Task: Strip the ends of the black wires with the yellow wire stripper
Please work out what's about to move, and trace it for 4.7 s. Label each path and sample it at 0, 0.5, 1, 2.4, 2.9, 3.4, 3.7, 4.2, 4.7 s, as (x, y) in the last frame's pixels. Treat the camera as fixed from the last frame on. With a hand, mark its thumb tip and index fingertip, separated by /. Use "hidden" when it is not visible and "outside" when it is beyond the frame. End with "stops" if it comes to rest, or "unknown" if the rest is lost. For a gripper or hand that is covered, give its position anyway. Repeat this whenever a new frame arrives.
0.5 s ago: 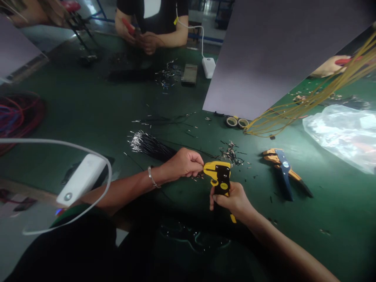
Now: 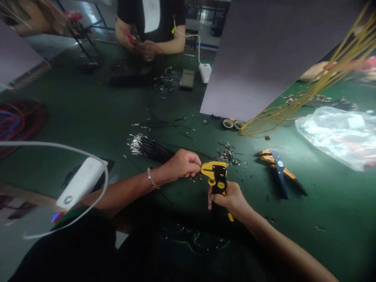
yellow and black wire stripper: (219, 183) (220, 182) (236, 176) (230, 181) (232, 181) (231, 176) stops
thin black wire: (201, 167) (202, 168) (204, 168) (206, 168) (208, 170) (210, 176) (211, 177) stops
left hand: (200, 169)/(202, 171) (201, 171)/(202, 172) (201, 168)/(202, 169) (202, 168)/(204, 173) (203, 170)/(203, 176) (205, 175)/(206, 181) stops
right hand: (214, 198)/(212, 195) (213, 199)/(212, 196) (223, 187)/(224, 186) (226, 182)/(235, 195) (233, 181)/(240, 189) (212, 178)/(211, 179) (215, 177)/(214, 178) (215, 179)/(213, 178) (212, 179)/(211, 180)

